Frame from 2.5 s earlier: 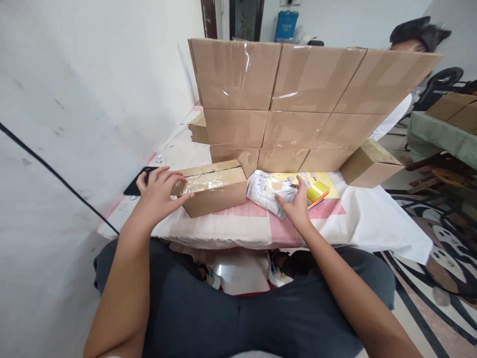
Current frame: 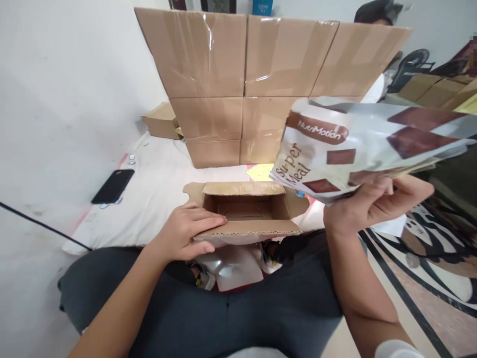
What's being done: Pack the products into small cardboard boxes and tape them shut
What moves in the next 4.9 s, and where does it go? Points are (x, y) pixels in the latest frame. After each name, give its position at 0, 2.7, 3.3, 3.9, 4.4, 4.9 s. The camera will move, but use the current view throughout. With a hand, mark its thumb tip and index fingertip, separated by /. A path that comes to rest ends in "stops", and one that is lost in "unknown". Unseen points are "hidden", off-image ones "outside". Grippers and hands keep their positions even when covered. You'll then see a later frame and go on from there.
small cardboard box: (246, 212) (235, 190) (226, 184) (216, 179) (219, 182) (221, 192)
white Super Meal pouches: (358, 147) (235, 186) hidden hidden hidden hidden
orange and blue tape dispenser with yellow roll: (304, 197) (304, 197) (304, 197) (273, 175) (291, 179) (307, 200)
left hand: (217, 248)/(229, 223) (206, 202)/(202, 176) (216, 209)/(216, 187) (205, 204)/(206, 182) (204, 204)/(210, 180) (151, 205)/(152, 194)
right hand: (384, 177)/(370, 176) (283, 181)/(281, 160) (312, 176)/(318, 169) (284, 185)/(283, 185) (295, 179)/(289, 185) (314, 183)/(313, 199)

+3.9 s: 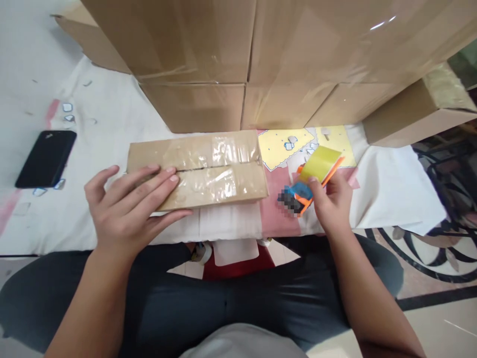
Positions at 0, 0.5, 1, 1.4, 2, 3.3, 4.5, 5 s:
small cardboard box: (200, 171) (204, 181) (207, 201) (207, 201) (207, 201) (200, 195) (215, 197) (210, 192)
white Super Meal pouches: hidden hidden hidden hidden hidden (233, 169) hidden (267, 140)
orange and blue tape dispenser with yellow roll: (312, 179) (357, 194) (355, 216) (348, 211) stops
left hand: (185, 205)/(179, 178) (183, 207)/(185, 179) (74, 227)/(71, 205) (84, 225)/(89, 218) (105, 220)/(109, 199) (233, 171)/(227, 170) unknown
right hand: (310, 176)/(307, 173) (336, 172)/(321, 178) (364, 179)/(348, 198) (405, 179)/(380, 196) (426, 182)/(380, 197) (249, 245)/(243, 214) (259, 207)/(248, 180) (283, 175)/(284, 136)

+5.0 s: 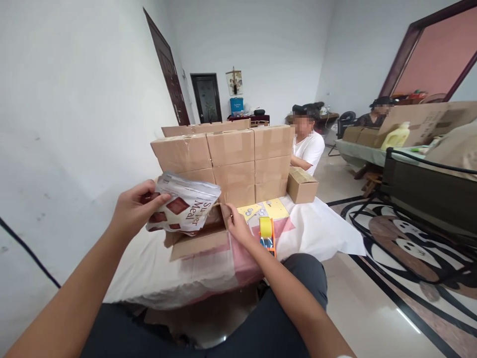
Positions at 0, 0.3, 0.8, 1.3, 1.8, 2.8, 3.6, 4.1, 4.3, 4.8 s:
small cardboard box: (198, 236) (207, 233) (209, 236) (212, 235) (210, 234) (210, 234) (208, 236) (216, 226) (211, 222) (211, 228)
white Super Meal pouches: (207, 203) (212, 209) (220, 218) (226, 224) (223, 224) (218, 224) (219, 227) (216, 219) stops
right hand: (230, 221)/(226, 205) (239, 214)/(238, 204) (244, 216)/(242, 208) (242, 216)/(242, 205) (242, 218)/(243, 205) (243, 217)/(243, 206) (242, 217)/(244, 207) (249, 219)/(252, 211) (247, 221)/(249, 211) (237, 218)/(230, 221)

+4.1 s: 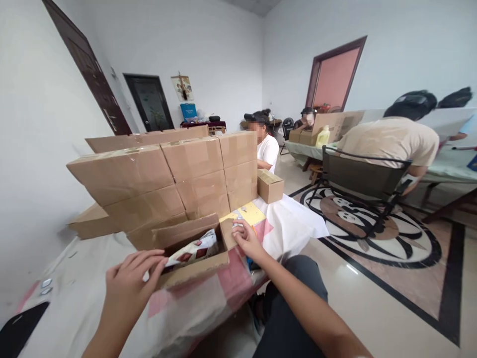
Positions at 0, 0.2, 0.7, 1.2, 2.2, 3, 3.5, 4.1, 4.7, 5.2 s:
small cardboard box: (192, 256) (185, 253) (186, 260) (192, 263) (196, 259) (203, 258) (200, 252) (198, 246) (190, 247) (190, 247)
orange and blue tape dispenser with yellow roll: (252, 261) (252, 261) (252, 261) (252, 261) (252, 261) (255, 253) (250, 252) (252, 245) (231, 246) (250, 228)
left hand: (165, 261)/(165, 255) (148, 276)/(144, 260) (141, 285)/(143, 252) (147, 302)/(159, 266) (163, 262)/(161, 258) (198, 261)/(185, 245) (194, 254)/(188, 240) (198, 253)/(202, 244) (239, 267)/(239, 266) (251, 283)/(249, 302)
right hand: (230, 234)/(231, 224) (228, 237)/(228, 224) (217, 237)/(208, 242) (221, 245)/(214, 251) (223, 242)/(223, 221) (247, 225)/(252, 214) (245, 230)/(250, 228) (241, 231)/(237, 233) (236, 236)/(231, 249) (261, 211)/(252, 215)

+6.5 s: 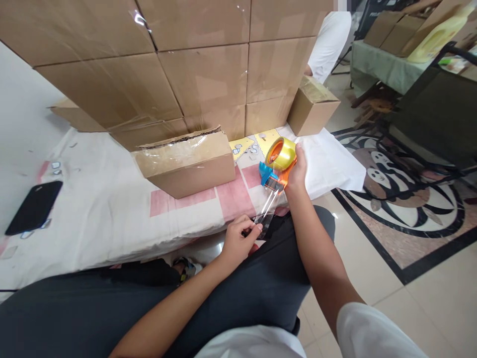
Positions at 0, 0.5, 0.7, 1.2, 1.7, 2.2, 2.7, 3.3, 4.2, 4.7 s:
orange and blue tape dispenser with yellow roll: (278, 162) (280, 161) (280, 162) (335, 196) (331, 182) (269, 162) (269, 157) stops
strip of clear tape: (266, 207) (267, 205) (268, 205) (257, 238) (174, 221) (105, 208) (107, 210) (159, 187) (188, 146) (180, 126)
left hand: (261, 224)/(255, 239) (261, 224)/(257, 238) (257, 221)/(253, 234) (242, 229)/(239, 228) (95, 207)/(104, 215) (84, 212)/(92, 231) (85, 213)/(102, 230) (166, 228)/(171, 227) (177, 190)/(175, 148) (177, 186)/(178, 149)
right hand: (298, 141)/(282, 146) (301, 141)/(284, 147) (301, 142)/(282, 147) (366, 187)/(315, 201) (374, 166)/(324, 175) (274, 143)/(272, 152) (169, 212)/(159, 192) (98, 89)/(133, 109) (193, 139)/(200, 143) (173, 94)/(189, 113)

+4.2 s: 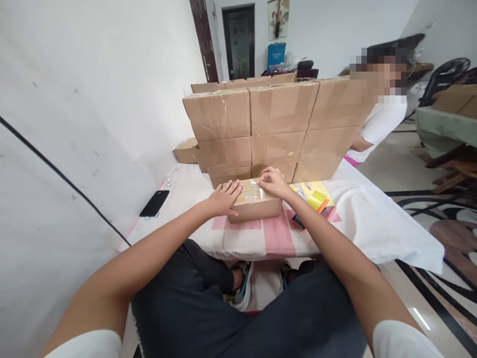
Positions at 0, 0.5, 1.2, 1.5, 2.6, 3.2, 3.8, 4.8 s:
strip of clear tape: (252, 186) (256, 176) (256, 190) (255, 190) (258, 190) (266, 189) (258, 188) (253, 178)
left hand: (237, 215)/(243, 185) (237, 212)/(244, 186) (237, 212)/(244, 186) (236, 213)/(244, 187) (256, 209)/(251, 189) (252, 206)/(252, 195) (257, 203)/(253, 197) (256, 201)/(251, 197)
right hand: (257, 182)/(260, 185) (270, 169)/(271, 175) (261, 203)/(266, 186) (263, 202)/(264, 187) (266, 198)/(266, 185) (267, 204)/(271, 187) (259, 204)/(262, 187) (256, 179)/(258, 181)

